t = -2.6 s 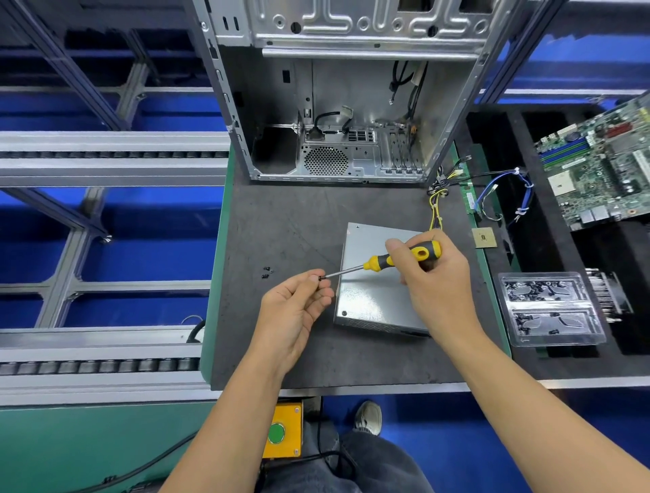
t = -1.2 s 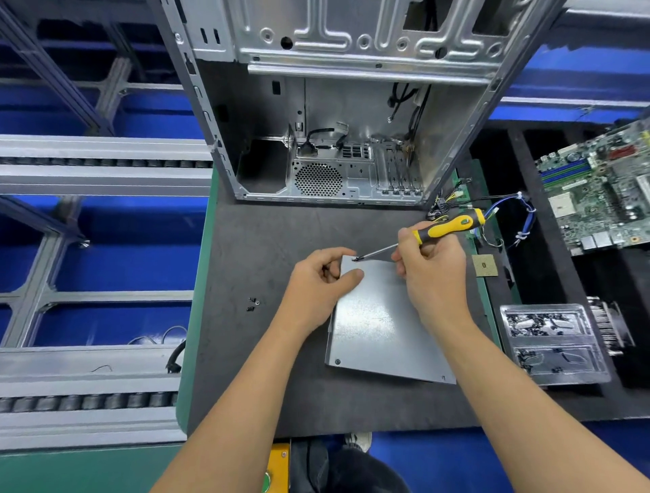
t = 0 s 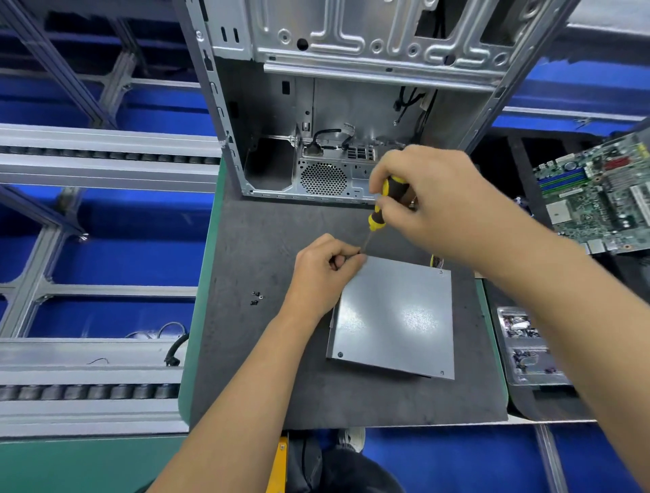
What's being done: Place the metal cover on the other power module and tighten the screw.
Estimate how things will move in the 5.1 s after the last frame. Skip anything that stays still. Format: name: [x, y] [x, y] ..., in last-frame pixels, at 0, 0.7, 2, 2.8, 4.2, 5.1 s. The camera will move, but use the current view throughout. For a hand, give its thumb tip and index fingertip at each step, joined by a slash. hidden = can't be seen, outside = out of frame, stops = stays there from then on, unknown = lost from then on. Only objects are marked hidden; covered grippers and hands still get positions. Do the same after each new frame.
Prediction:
yellow and black screwdriver: [379, 215] [374, 224] [381, 222] [374, 217] [379, 222] [403, 261]
left hand: [361, 256]/[358, 254] [365, 267]/[359, 252] [363, 266]/[358, 251] [362, 266]/[357, 251] [308, 279]/[326, 263] [309, 301]/[322, 305]
right hand: [377, 198]/[374, 187] [380, 215]/[378, 211] [368, 240]/[375, 207] [378, 212]/[375, 204] [379, 213]/[386, 180] [378, 245]/[421, 228]

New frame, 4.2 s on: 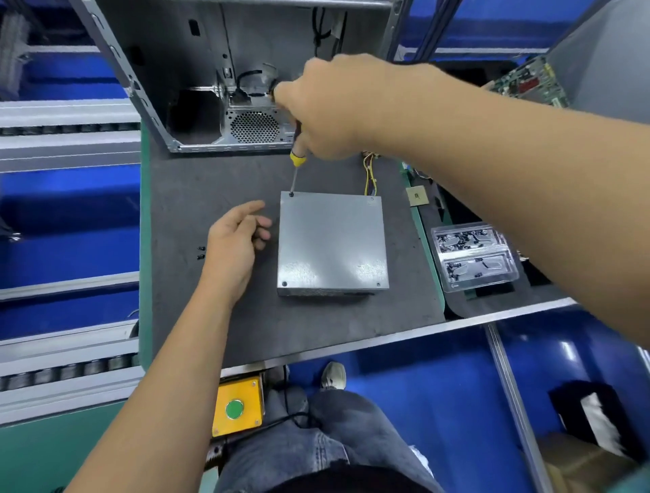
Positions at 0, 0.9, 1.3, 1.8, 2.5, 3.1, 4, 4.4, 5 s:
yellow and black screwdriver: [299, 150] [325, 184] [434, 147] [430, 175] [427, 253] [423, 250] [418, 254] [416, 256] [410, 250]
left hand: [249, 224]/[263, 206] [247, 240]/[261, 242] [246, 245]/[260, 259] [237, 263]/[251, 258] [330, 251]/[332, 246] [328, 239]/[340, 239] [339, 237]/[345, 234] [331, 238]/[341, 234] [335, 242]/[336, 234]
right hand: [295, 139]/[299, 107] [300, 172]/[337, 149] [405, 158]/[419, 186] [387, 184]/[407, 218] [442, 249]/[433, 259] [442, 235]/[442, 264] [435, 240]/[446, 272] [433, 240]/[446, 274] [417, 246]/[419, 243]

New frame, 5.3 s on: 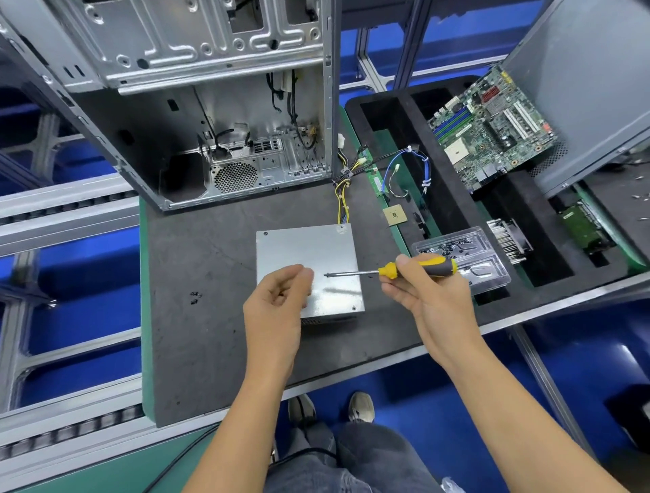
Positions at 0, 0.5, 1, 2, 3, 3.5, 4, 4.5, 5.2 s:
yellow and black screwdriver: [393, 269] [398, 276] [391, 276] [367, 292] [355, 293] [361, 285] [364, 261] [353, 292] [356, 285]
small black screw: [328, 274] [354, 306] stops
left hand: [308, 275]/[304, 268] [358, 315]/[353, 300] [360, 306]/[355, 306] [357, 309]/[352, 307] [365, 305]/[353, 302] [382, 289]/[361, 279] [373, 280]/[354, 286] [366, 280]/[368, 287] [363, 280]/[374, 281]
right hand: [397, 258]/[401, 267] [386, 267]/[408, 268] [373, 273]/[395, 271] [349, 286]/[369, 272] [342, 275]/[362, 260] [348, 255]/[378, 244] [354, 273]/[354, 229] [350, 366]/[297, 255] [356, 380]/[304, 289]

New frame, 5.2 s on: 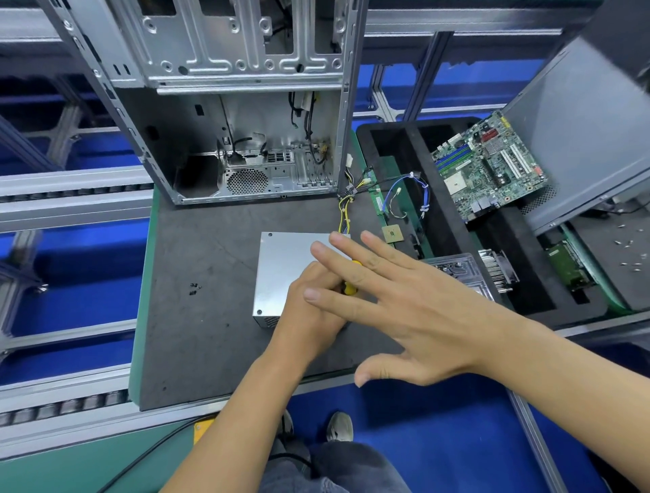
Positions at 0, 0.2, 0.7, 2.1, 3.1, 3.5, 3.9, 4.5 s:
yellow and black screwdriver: [351, 284] [351, 284] [356, 273] [353, 276] [353, 254] [347, 248] stops
small black screw: hidden hidden hidden hidden [289, 261] [283, 249] [281, 246] [289, 243]
left hand: [357, 284]/[368, 284] [361, 283]/[364, 281] [367, 289]/[353, 289] [360, 286]/[357, 274] [279, 263]/[280, 257] [279, 249]/[282, 244] [278, 247]/[283, 242] [285, 243]/[289, 237]
right hand: [342, 367]/[305, 279] [341, 347]/[308, 273] [355, 282]/[356, 238] [362, 249]/[361, 242] [388, 238]/[377, 247] [383, 234]/[371, 242] [375, 237]/[367, 245] [370, 232]/[364, 240]

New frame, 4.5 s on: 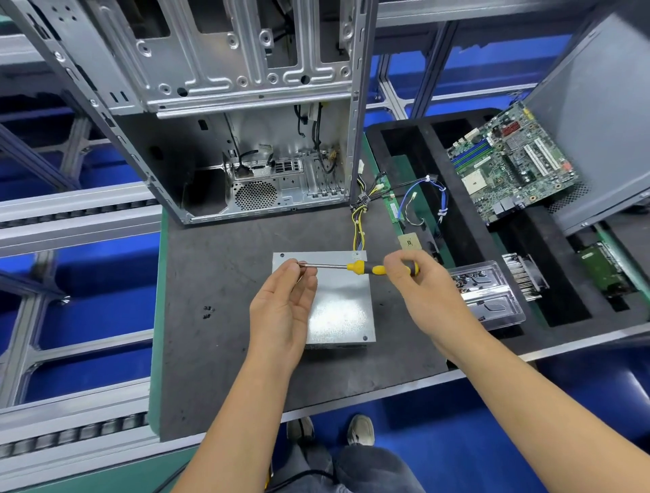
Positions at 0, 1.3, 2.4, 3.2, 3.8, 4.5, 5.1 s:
yellow and black screwdriver: [364, 267] [404, 217] [377, 209] [366, 210] [371, 207] [367, 207] [364, 204]
small black screw: [302, 265] [359, 245] hidden hidden [357, 253] stops
left hand: [298, 267]/[302, 262] [354, 257]/[356, 238] [362, 253]/[358, 244] [372, 236]/[361, 230] [381, 224]/[371, 192] [384, 219]/[375, 204] [377, 212]/[365, 207]
right hand: [388, 254]/[382, 261] [414, 202]/[419, 195] [366, 213]/[379, 201] [353, 205]/[372, 180] [368, 184]/[386, 172] [368, 179]/[382, 168] [363, 201]/[357, 173]

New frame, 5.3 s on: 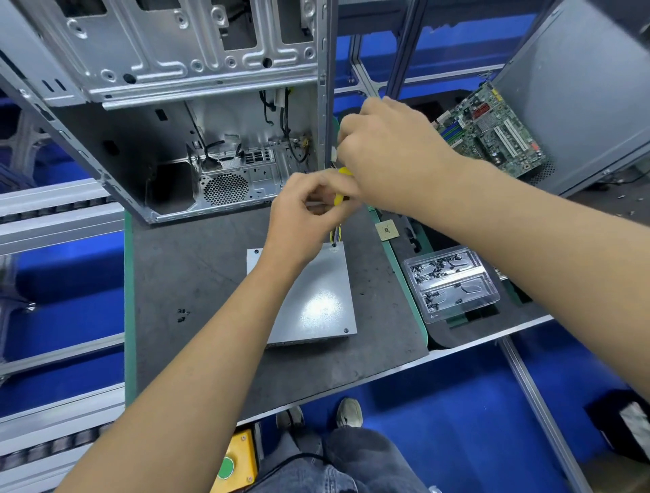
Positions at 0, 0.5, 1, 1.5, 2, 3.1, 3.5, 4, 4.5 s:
yellow and black screwdriver: [340, 195] [340, 196] [342, 197] [342, 195] [342, 203] [360, 325] [269, 398] [289, 410] [325, 387]
left hand: [356, 204]/[350, 189] [357, 208]/[339, 180] [347, 213]/[332, 171] [355, 220]/[343, 162] [358, 225]/[335, 170] [271, 304]/[250, 279] [164, 429]/[164, 441] [233, 462]/[221, 473] [218, 447]/[211, 458]
right hand: [329, 162]/[349, 149] [323, 178]/[340, 159] [324, 193]/[333, 170] [331, 194]/[349, 175] [334, 212]/[341, 179] [350, 352]/[350, 348] [246, 420]/[243, 426] [273, 430]/[266, 436] [306, 408]/[298, 400]

